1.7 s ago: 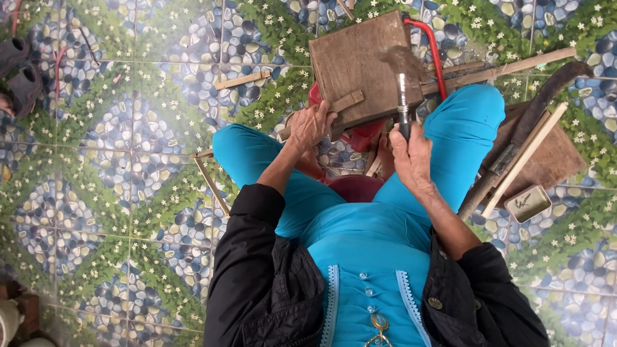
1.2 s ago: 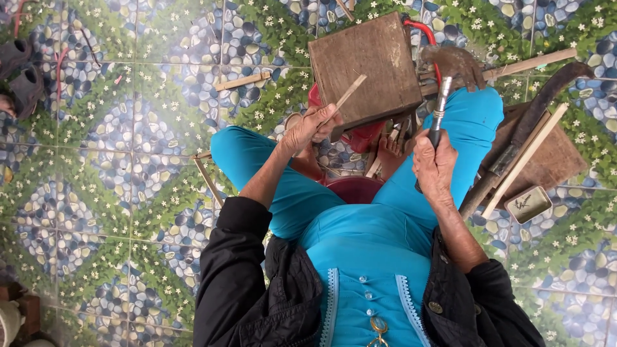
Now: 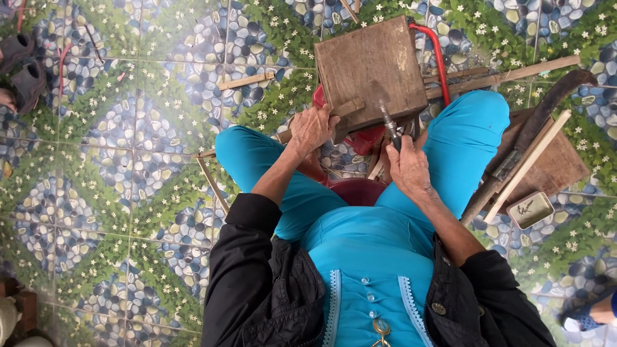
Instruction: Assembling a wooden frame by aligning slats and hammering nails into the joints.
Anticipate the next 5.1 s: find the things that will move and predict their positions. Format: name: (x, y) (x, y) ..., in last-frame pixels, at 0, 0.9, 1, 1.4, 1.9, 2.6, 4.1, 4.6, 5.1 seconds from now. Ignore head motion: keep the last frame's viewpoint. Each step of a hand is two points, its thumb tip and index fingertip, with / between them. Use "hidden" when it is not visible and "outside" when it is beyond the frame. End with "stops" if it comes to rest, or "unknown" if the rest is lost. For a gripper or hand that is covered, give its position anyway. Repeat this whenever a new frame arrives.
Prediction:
claw hammer with black grip: (389, 125) (394, 118) (398, 112) (399, 116) (387, 123) (390, 121) (384, 130) (390, 123) (384, 128)
left hand: (337, 119)/(327, 115) (334, 123)/(326, 118) (334, 123)/(326, 118) (334, 121)/(325, 117) (335, 122)/(328, 117) (335, 122)/(328, 117) (333, 125)/(325, 122) (333, 125)/(326, 121) (333, 116)/(328, 127)
right hand: (388, 145)/(397, 147) (389, 141)/(391, 152) (392, 137)/(395, 147) (395, 143)/(398, 152) (384, 147)/(389, 154) (384, 145)/(388, 153) (382, 152)/(386, 160) (384, 150)/(390, 160) (376, 147)/(389, 171)

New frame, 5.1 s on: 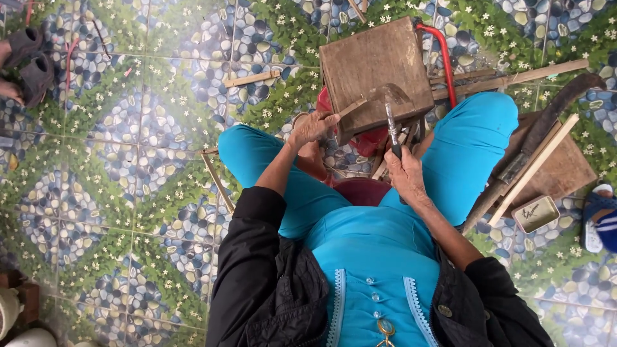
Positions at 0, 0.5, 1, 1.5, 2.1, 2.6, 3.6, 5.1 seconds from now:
claw hammer with black grip: (392, 127) (390, 130) (396, 121) (412, 130) (392, 127) (398, 125) (410, 123) (393, 92)
short flat bamboo slat: (330, 120) (329, 121) (329, 122) (327, 121) (328, 121) (329, 123) (324, 108) (340, 93)
left hand: (339, 115)/(334, 126) (342, 123)/(333, 123) (341, 124)/(333, 124) (335, 111)/(325, 131) (341, 123)/(330, 123) (339, 124)/(333, 121) (325, 96)/(332, 115) (343, 95)/(342, 88)
right hand: (384, 146)/(396, 171) (388, 151)/(391, 160) (392, 147)/(397, 152) (404, 152)/(400, 165) (388, 151)/(394, 155) (389, 148)/(395, 150) (402, 145)/(401, 164) (488, 112)/(466, 96)

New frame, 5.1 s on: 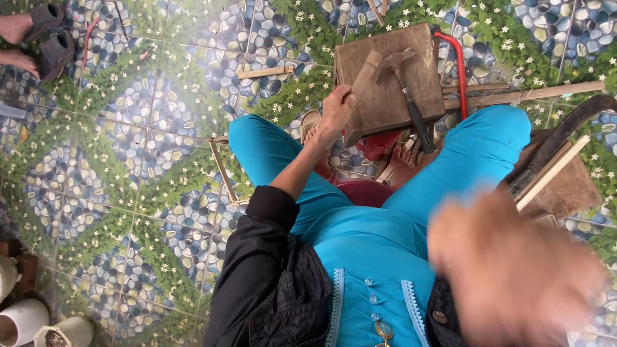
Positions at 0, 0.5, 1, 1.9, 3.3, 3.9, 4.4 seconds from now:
short flat bamboo slat: (353, 93) (365, 86) (357, 97) stops
bamboo slat frame: (228, 172) (228, 172) (228, 172) (249, 167) (249, 149) (247, 148) (246, 142)
left hand: (355, 95)/(355, 88) (370, 90)/(363, 82) (324, 100)/(326, 94) (258, 204)/(257, 197) (238, 177)/(243, 180) (228, 151)/(228, 160) (215, 150)/(218, 153)

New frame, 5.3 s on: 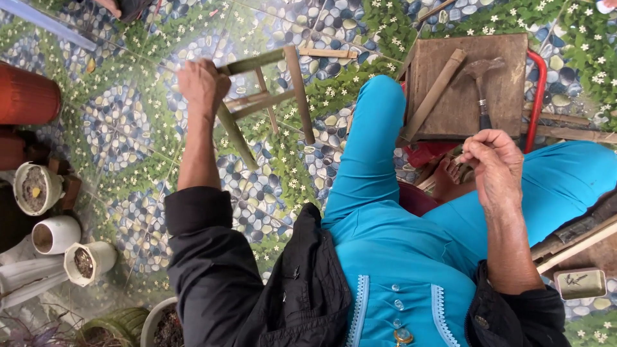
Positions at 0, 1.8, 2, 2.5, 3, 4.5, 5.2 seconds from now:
claw hammer with black grip: (483, 102) (461, 83) (500, 94) (561, 140) (574, 140) (568, 121) (564, 125)
short flat bamboo slat: (433, 94) (447, 85) (478, 104) (552, 119) (560, 126) (562, 102) (571, 106)
bamboo slat frame: (260, 101) (446, 68) (463, 82) (460, 111) (450, 111) (476, 84) (472, 78)
left hand: (217, 64)/(212, 78) outside (427, 8)/outside (484, 24)/(504, 24) (503, 52)/(540, 33) unknown
right hand: (473, 143)/(472, 140) (440, 98)/(452, 106) (472, 104)/(481, 116) (567, 139)/(572, 149) (552, 128)/(553, 137) (545, 106)/(554, 107) (557, 103)/(562, 111)

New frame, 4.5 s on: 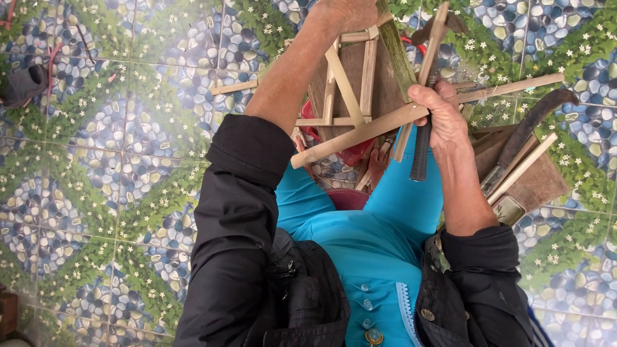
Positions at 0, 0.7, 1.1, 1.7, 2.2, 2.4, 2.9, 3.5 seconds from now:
claw hammer with black grip: (430, 96) (428, 100) (425, 103) (422, 107) (421, 116) (418, 112) stops
short flat bamboo slat: (422, 81) (429, 83) (425, 84) (426, 88) (426, 98) (423, 94) (420, 96) (426, 89)
bamboo slat frame: (352, 85) (347, 81) (345, 79) (350, 74) (349, 76) (348, 72) (344, 75) (341, 69)
right hand: (410, 89)/(418, 87) (416, 84)/(423, 89) (414, 84)/(425, 92) (416, 85)/(425, 95) (416, 91)/(425, 103) (415, 85)/(422, 101) (412, 86)/(417, 97) (413, 85)/(420, 91)

